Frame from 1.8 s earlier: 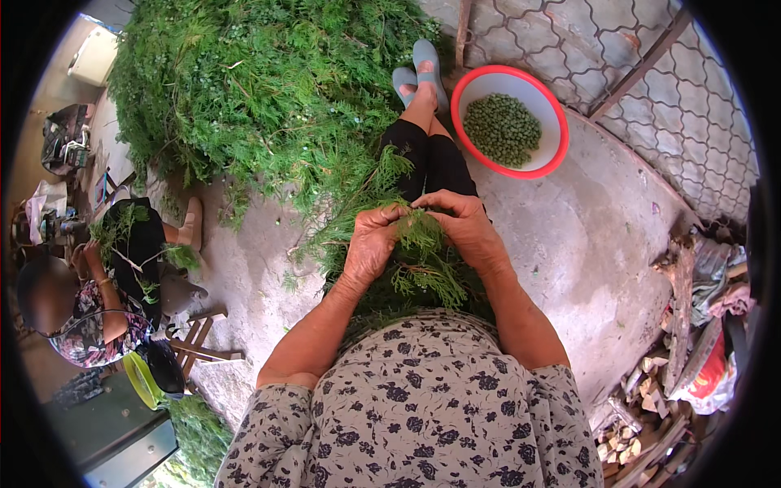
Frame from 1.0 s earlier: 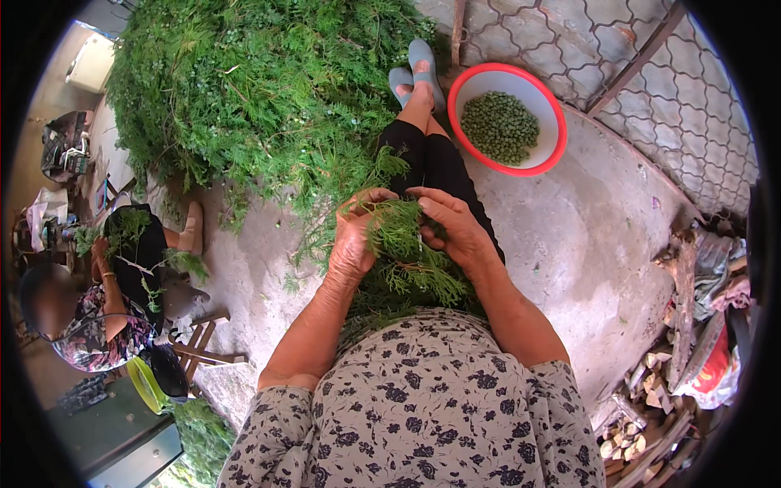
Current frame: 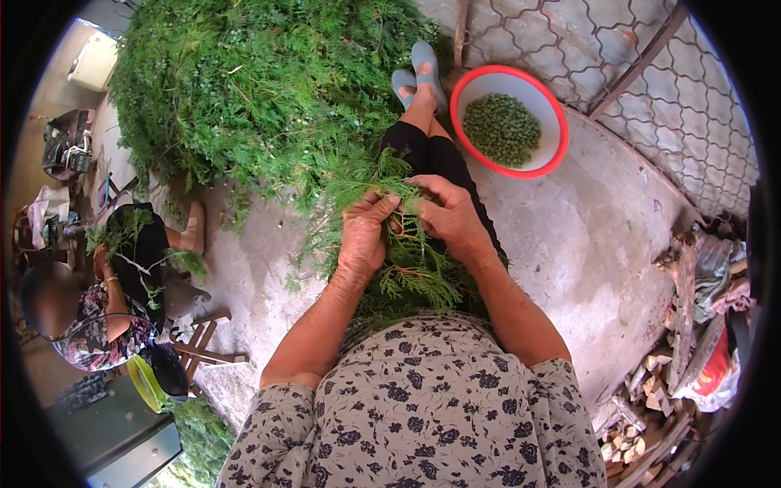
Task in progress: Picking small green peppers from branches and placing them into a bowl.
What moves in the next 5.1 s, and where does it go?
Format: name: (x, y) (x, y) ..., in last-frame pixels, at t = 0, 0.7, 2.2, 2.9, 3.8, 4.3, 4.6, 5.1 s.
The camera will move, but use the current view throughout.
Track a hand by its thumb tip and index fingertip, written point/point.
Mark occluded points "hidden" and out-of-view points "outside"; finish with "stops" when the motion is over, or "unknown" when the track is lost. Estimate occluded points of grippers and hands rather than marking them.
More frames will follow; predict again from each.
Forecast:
large leafy green branch: (393, 238) (402, 238) (415, 233) (403, 229) (298, 82) (325, 77) (352, 93) (367, 108)
left hand: (392, 194)/(391, 194) (392, 195)/(392, 188) (342, 187)/(349, 177) (325, 263)/(326, 254) (272, 190)/(273, 183) (306, 198)/(307, 191) (324, 207)/(324, 205) (345, 218)/(353, 217)
right hand: (415, 203)/(410, 189) (553, 110)/(543, 111) (495, 228)/(490, 228) (507, 230)/(505, 230) (501, 168)/(491, 162) (443, 96)/(462, 66) (443, 92)/(461, 64) (466, 94)/(469, 67)

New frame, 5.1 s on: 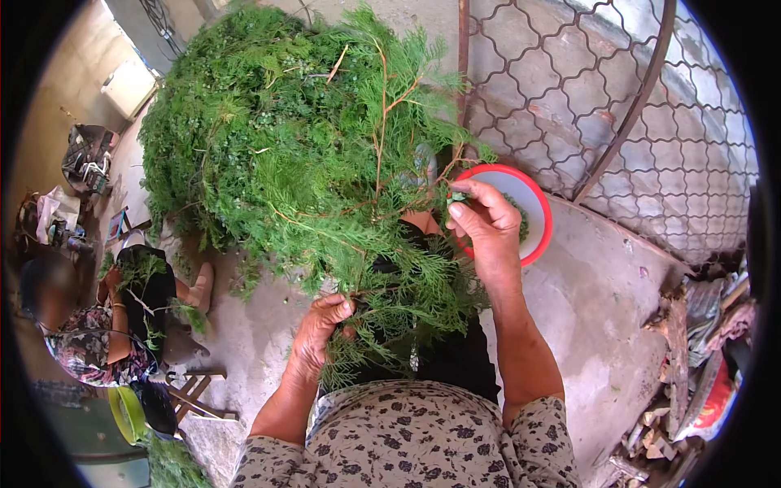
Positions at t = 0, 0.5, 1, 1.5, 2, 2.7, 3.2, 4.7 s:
large leafy green branch: (376, 213) (392, 231) (403, 240) (396, 242) (395, 242) (393, 248) (338, 218) (224, 221)
handful of small green peppers: (459, 196) (478, 196) (482, 189) (485, 195) (480, 203) hidden hidden hidden
left hand: (353, 301)/(358, 301) (367, 314)/(374, 314) (374, 321)/(383, 324) (373, 325)/(379, 330) (370, 323)/(370, 334) (369, 330)/(374, 333) (339, 304)/(342, 303) (261, 274)/(274, 272)
right hand: (451, 209)/(455, 187) (466, 205)/(469, 181) (484, 191)/(476, 180) (503, 185)/(487, 175) (488, 202)/(483, 183) (519, 199)/(511, 187) (527, 208)/(534, 195) (449, 297)/(444, 292)

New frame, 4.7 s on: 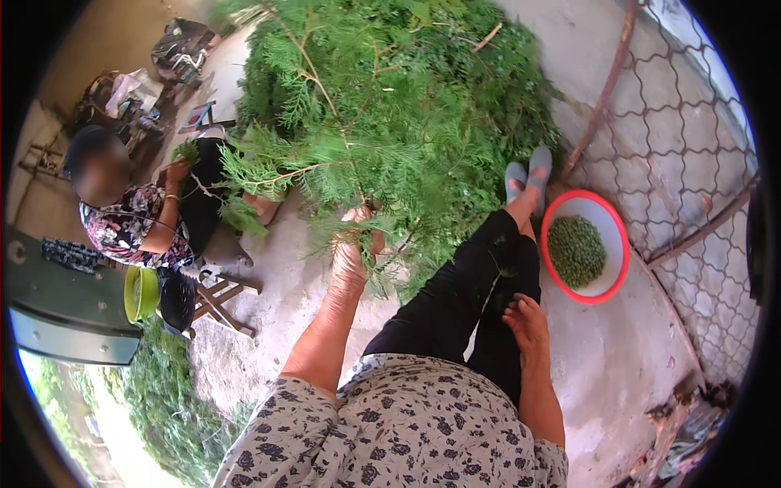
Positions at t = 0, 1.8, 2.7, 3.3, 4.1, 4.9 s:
large leafy green branch: (342, 140) (262, 376) hidden hidden hidden hidden
small leafy green branch: hidden hidden hidden hidden (447, 213) (437, 187)
left hand: (362, 208)/(376, 211) (251, 400)/(249, 404) (386, 299)/(388, 284) (460, 239)/(463, 230) (442, 211)/(441, 201) (401, 206)/(407, 204)
right hand: (521, 302)/(517, 295) (525, 296)/(521, 290) (524, 301)/(519, 294) (534, 297)/(525, 290) (535, 293)/(523, 286) (454, 271)/(455, 260)

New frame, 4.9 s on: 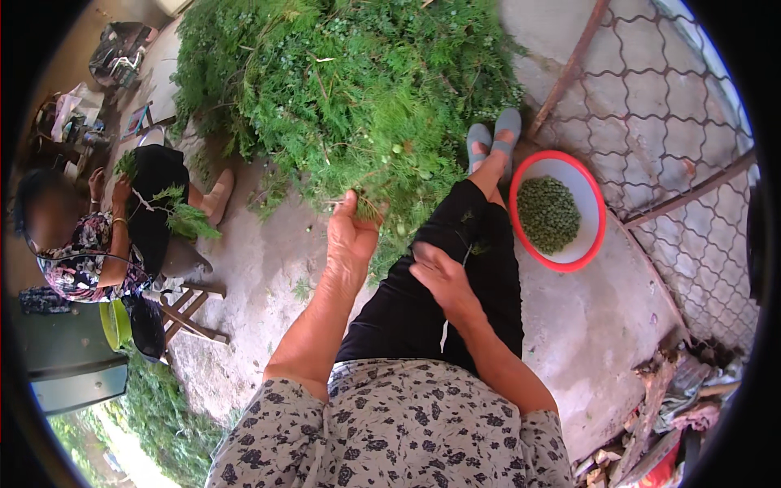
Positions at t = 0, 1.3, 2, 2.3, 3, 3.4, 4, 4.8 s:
small leafy green branch: (388, 165) (468, 245) (450, 275) (449, 267) (463, 288) (465, 290) (463, 289) (438, 290)
left hand: (349, 193)/(355, 189) (464, 277)/(465, 276) (454, 282)/(436, 301) (455, 284)/(439, 301) (461, 298)/(448, 315) (462, 303)/(448, 317) (455, 300)/(440, 314) (406, 262)/(395, 274)
right hand: (416, 265)/(417, 248) (462, 291)/(454, 281) (500, 273)/(503, 265) (499, 286)/(508, 268) (508, 286)/(501, 280) (472, 296)/(472, 286) (467, 301)/(473, 291) (563, 249)/(553, 240)

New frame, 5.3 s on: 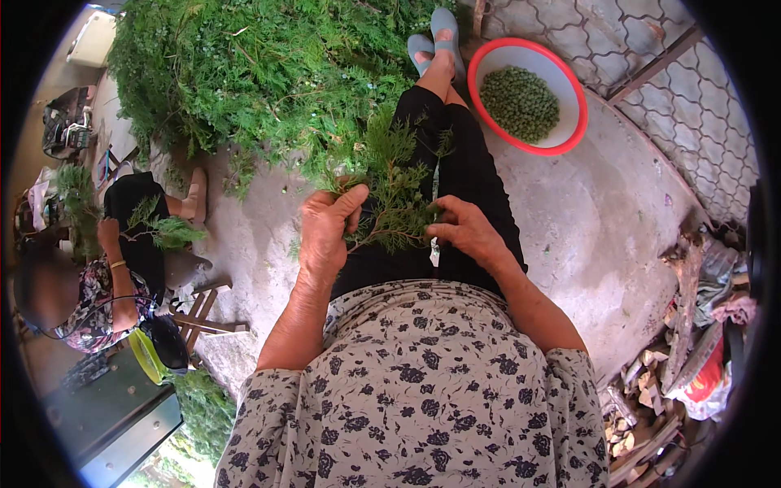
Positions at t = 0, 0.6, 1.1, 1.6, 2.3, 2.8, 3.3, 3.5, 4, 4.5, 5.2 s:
small leafy green branch: (393, 198) (387, 185) (387, 189) (385, 190) (385, 194) (392, 196) (391, 196) (393, 198) (419, 168) (410, 171) (407, 210)
handful of small green peppers: hidden hidden hidden hidden (436, 198) (472, 162) hidden hidden hidden hidden hidden
left hand: (356, 188)/(356, 193) (413, 213)/(411, 201) (408, 205)/(409, 198) (397, 199)/(397, 194) (396, 187)/(393, 188) (378, 190)/(374, 187) (356, 193)/(358, 193) (368, 208)/(375, 207) (344, 182)/(343, 172) (425, 192)/(406, 164) (415, 198)/(414, 191)
right hand: (433, 226)/(430, 209) (441, 191)/(436, 171) (437, 188)/(430, 189) (417, 197)/(412, 187) (408, 206)/(412, 190) (482, 153)/(474, 151) (500, 145)/(490, 153) (414, 216)/(403, 228) (425, 195)/(422, 193) (413, 212)/(414, 207) (436, 184)/(436, 174)

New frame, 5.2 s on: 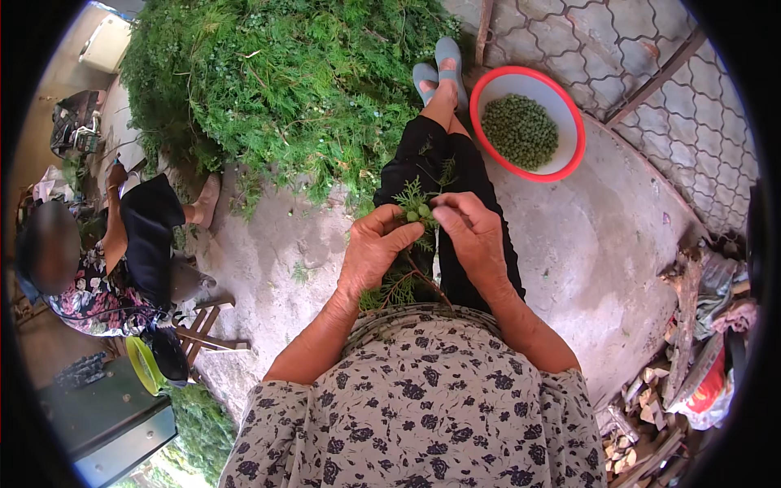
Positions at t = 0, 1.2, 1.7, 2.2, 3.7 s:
small leafy green branch: (411, 238) (416, 244) (420, 249) stops
left hand: (419, 226)/(418, 219) (419, 234)/(420, 226) (420, 241)/(421, 230) (422, 243)/(424, 231) (425, 236)/(425, 230)
right hand: (439, 213)/(439, 204) (437, 235)/(432, 215) (442, 232)/(436, 217) (439, 235)/(442, 224) (441, 239)/(441, 225)

